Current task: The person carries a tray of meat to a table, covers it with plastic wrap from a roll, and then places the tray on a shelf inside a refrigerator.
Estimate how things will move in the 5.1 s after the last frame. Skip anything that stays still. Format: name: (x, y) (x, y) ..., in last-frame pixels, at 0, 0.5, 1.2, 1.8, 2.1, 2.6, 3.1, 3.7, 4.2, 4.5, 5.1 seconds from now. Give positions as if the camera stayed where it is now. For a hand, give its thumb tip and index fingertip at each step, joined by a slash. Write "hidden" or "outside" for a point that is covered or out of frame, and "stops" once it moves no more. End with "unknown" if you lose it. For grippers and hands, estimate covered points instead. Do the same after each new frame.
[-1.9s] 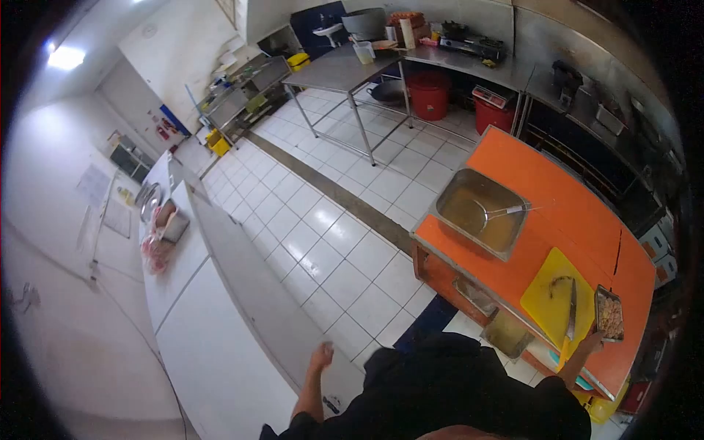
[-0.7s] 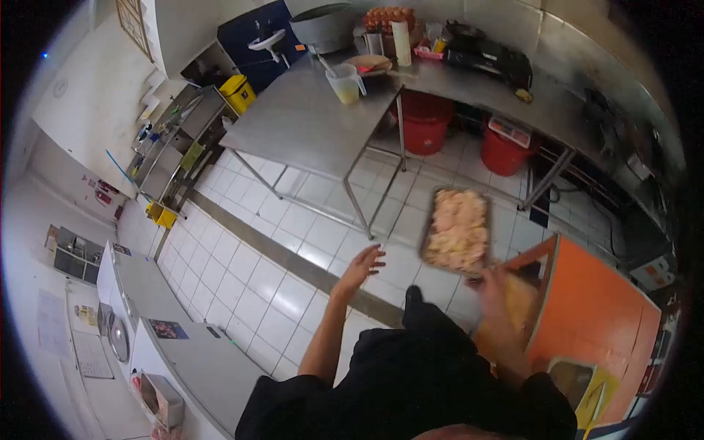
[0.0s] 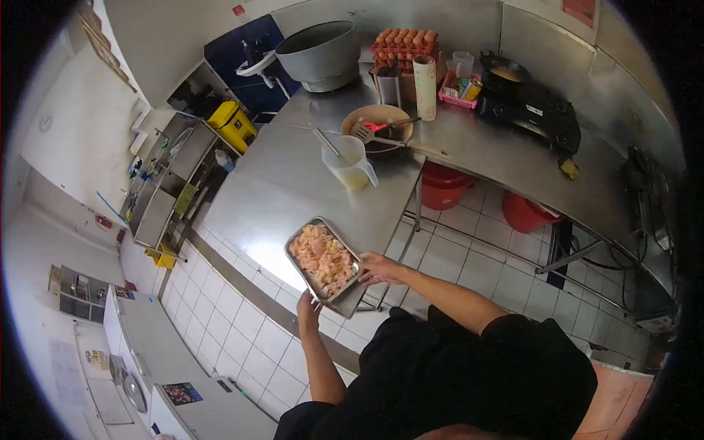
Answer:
metal tray of raw meat: (324, 258) (307, 240) stops
roll of plastic wrap: (425, 88) (428, 79) (482, 70) (390, 229) (364, 262) (362, 267) (360, 256) stops
left hand: (307, 290)/(309, 288) (271, 209)/(267, 207) (541, 341)/(539, 347) outside outside (333, 219)/(328, 213) (339, 272)/(324, 262) (336, 269)/(324, 262) (336, 271)/(324, 264) (342, 273)/(330, 265) (333, 264)/(329, 269)
right hand: (360, 264)/(359, 259) (432, 68)/(434, 57) (493, 57)/(502, 52) (412, 194)/(413, 196) (382, 225)/(382, 228) (369, 220)/(376, 227) (365, 218)/(367, 211) (359, 229)/(361, 222) (342, 216)/(343, 213) (345, 229)/(346, 225) (344, 224)/(349, 224)

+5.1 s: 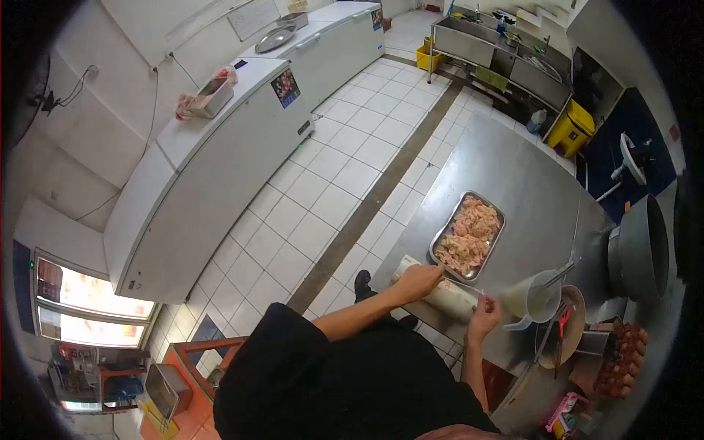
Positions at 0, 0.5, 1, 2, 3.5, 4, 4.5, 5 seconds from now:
roll of plastic wrap: (442, 293) (437, 300) (443, 296) (433, 306) (458, 298) (461, 305) (466, 286) (449, 288)
left hand: (442, 278)/(438, 272) (416, 285)/(413, 280) (410, 284)/(412, 273) (391, 298)/(396, 292) (436, 282)/(421, 275) (449, 256)/(433, 252) (468, 235)/(457, 232) (443, 198)/(433, 195)
right hand: (482, 294)/(481, 298) (482, 305)/(481, 307) (488, 297)/(487, 301) (481, 305)/(480, 309) (537, 316)/(540, 323) (558, 295)/(558, 302) (547, 280)/(551, 283) (565, 265)/(556, 260)

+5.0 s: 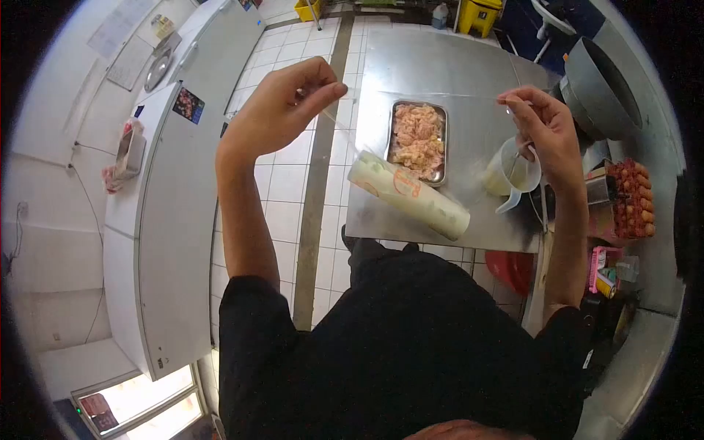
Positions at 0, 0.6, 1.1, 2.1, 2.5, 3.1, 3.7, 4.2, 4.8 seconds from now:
left hand: (343, 107)/(334, 110) (364, 111)/(356, 120) (439, 94)/(440, 90) (407, 191)/(404, 192) (407, 194)/(403, 191) (395, 195)/(386, 192) (377, 211)/(374, 204) (392, 199)/(389, 194) (401, 191)/(395, 190)
right hand: (522, 112)/(510, 113) (501, 107)/(492, 110) (427, 134)/(423, 137) (640, 135)/(633, 125) (425, 199)/(426, 182) (428, 185)/(433, 181) (431, 181)/(436, 180) stops

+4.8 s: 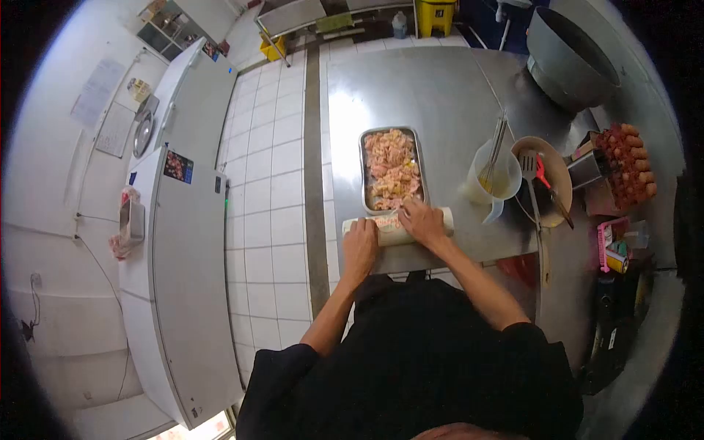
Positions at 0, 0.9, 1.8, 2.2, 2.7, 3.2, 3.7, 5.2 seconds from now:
roll of plastic wrap: (397, 228) (398, 232) (397, 230) (398, 229) (396, 230) (396, 232) (398, 234) (396, 254)
left hand: (377, 229)/(372, 228) (362, 241)/(357, 239) (359, 240)/(351, 233) (353, 243)/(350, 239) (352, 241)/(351, 239) (356, 249)/(350, 239) (350, 256)/(347, 248) (348, 242)/(342, 245)
right hand: (403, 210)/(408, 208) (400, 209)/(405, 208) (400, 201)/(405, 203) (399, 203)/(405, 203) (399, 198)/(404, 201) (398, 201)/(404, 201) (400, 205)/(405, 205) (407, 239)/(420, 244)

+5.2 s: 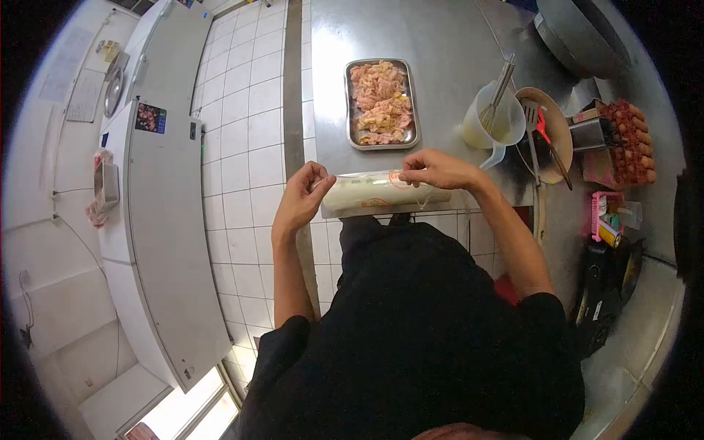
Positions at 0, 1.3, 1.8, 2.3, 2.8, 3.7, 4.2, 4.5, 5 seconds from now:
roll of plastic wrap: (386, 194) (387, 176) (394, 178) (389, 178) (379, 157) (360, 161) (356, 128) (365, 115) (384, 164)
left hand: (332, 179)/(325, 182) (317, 164)/(312, 167) (289, 135)/(278, 142) (252, 78)/(246, 83) (133, 15)/(126, 11) (170, 36)/(155, 30) outside outside (361, 21)/(363, 20)
right hand: (401, 177)/(414, 184) (440, 154)/(436, 165) (461, 140)/(458, 149) (479, 93)/(472, 103) (514, 22)/(499, 38) (473, 17)/(470, 35) outside outside (398, 17)/(396, 22)

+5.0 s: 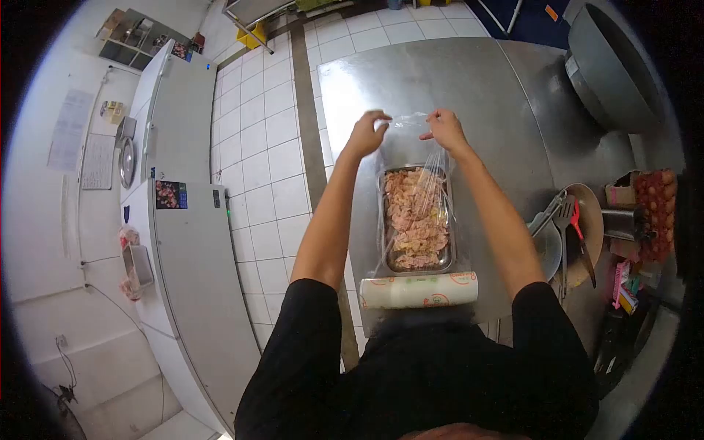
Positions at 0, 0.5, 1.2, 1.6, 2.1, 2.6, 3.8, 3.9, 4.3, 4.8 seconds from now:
roll of plastic wrap: (418, 290) (418, 290) (418, 290) (418, 290) (418, 290) (420, 292) (422, 290) (421, 296) (416, 306) (397, 343)
left hand: (387, 123)/(388, 118) (396, 157)/(394, 152) (397, 141)/(380, 133) (415, 184)/(422, 185) (446, 235)/(454, 234) (464, 292)/(457, 262) (455, 286)/(452, 272) (459, 284)/(459, 272) (443, 301)/(446, 288) (388, 318)/(385, 291)
right hand: (429, 113)/(426, 118) (432, 138)/(433, 135) (434, 134)/(434, 131) (440, 128)/(440, 122) (543, 317)/(550, 308) (471, 289)/(473, 280) (395, 318)/(398, 310) (392, 322)/(395, 314) (465, 317)/(476, 306) (409, 298)/(412, 311)

